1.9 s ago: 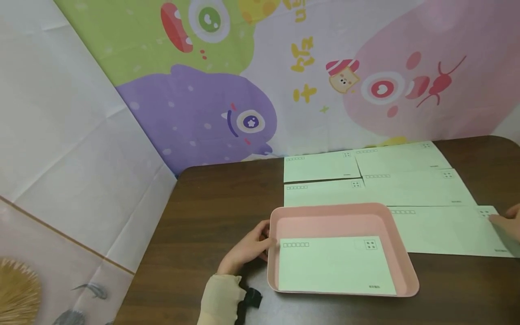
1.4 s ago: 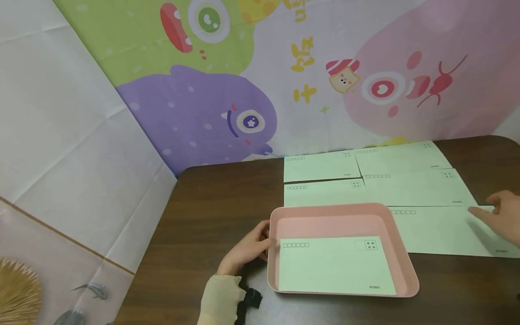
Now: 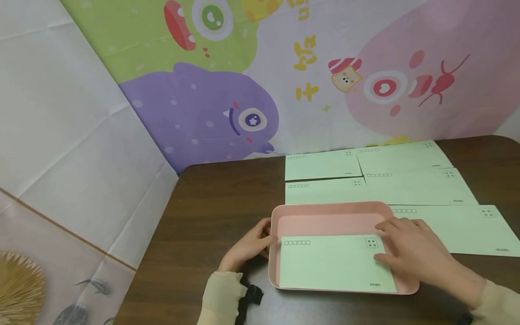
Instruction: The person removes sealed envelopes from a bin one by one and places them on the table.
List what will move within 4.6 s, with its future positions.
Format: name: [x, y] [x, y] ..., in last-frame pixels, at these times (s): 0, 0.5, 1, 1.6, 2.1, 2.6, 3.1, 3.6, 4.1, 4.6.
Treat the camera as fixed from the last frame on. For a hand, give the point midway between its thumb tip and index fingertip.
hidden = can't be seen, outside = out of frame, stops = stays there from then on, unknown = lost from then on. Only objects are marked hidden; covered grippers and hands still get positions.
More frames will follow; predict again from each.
pale green envelope: [336, 264] [336, 264] [336, 262] [335, 261] [336, 262] [337, 263] [337, 265] [344, 258] [369, 245] [407, 250]
right hand: [367, 238] [359, 249] [359, 248] [360, 240] [364, 244] [367, 248] [369, 247] [375, 235] [406, 225] [437, 216]

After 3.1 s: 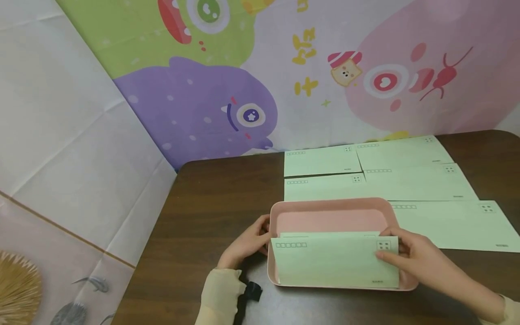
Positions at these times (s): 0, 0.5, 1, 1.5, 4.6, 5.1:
pale green envelope: [336, 262] [343, 255] [368, 243] [407, 246] hidden [476, 280]
right hand: [368, 244] [375, 232] [406, 222] [437, 213] unknown

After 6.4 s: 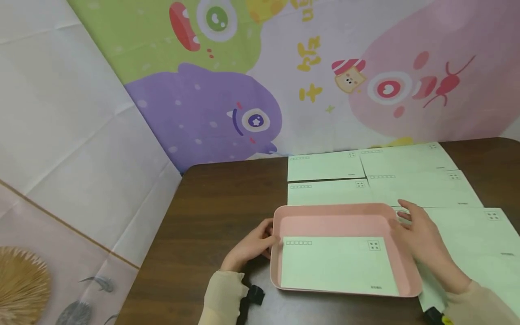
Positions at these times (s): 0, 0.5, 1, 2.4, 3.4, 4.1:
left hand: [277, 226] [277, 226] [274, 217] [293, 246] [292, 241] [291, 269]

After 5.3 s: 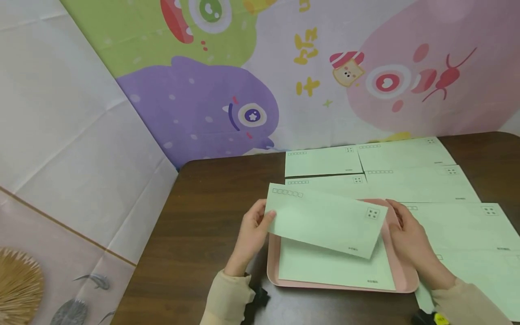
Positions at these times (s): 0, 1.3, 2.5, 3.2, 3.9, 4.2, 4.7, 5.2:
pale green envelope: [324, 219] [265, 162] [253, 161] [254, 165] stops
left hand: [273, 206] [227, 170] [221, 165] [223, 166] [221, 176] stops

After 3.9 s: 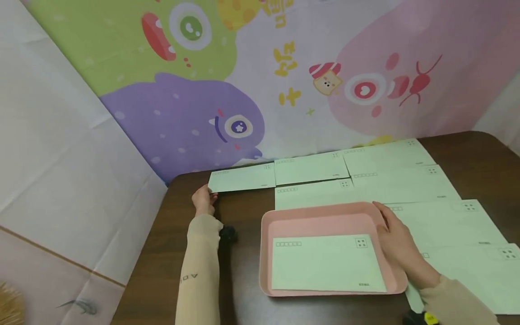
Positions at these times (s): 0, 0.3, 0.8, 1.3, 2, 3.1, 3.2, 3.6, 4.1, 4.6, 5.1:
left hand: [211, 187] [213, 185] [213, 185] [209, 185] [231, 189] [284, 254] [284, 254] [280, 247] [276, 235] [274, 239] [273, 256]

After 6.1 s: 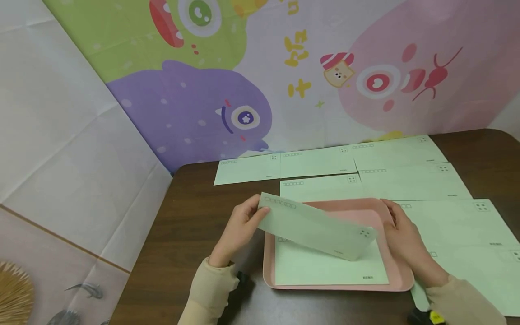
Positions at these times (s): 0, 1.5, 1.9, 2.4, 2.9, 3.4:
pale green envelope: [314, 227] [234, 172] [231, 180] [242, 192] [242, 195] [243, 197]
left hand: [269, 206] [199, 170] [198, 175] [210, 183] [212, 188] [214, 189]

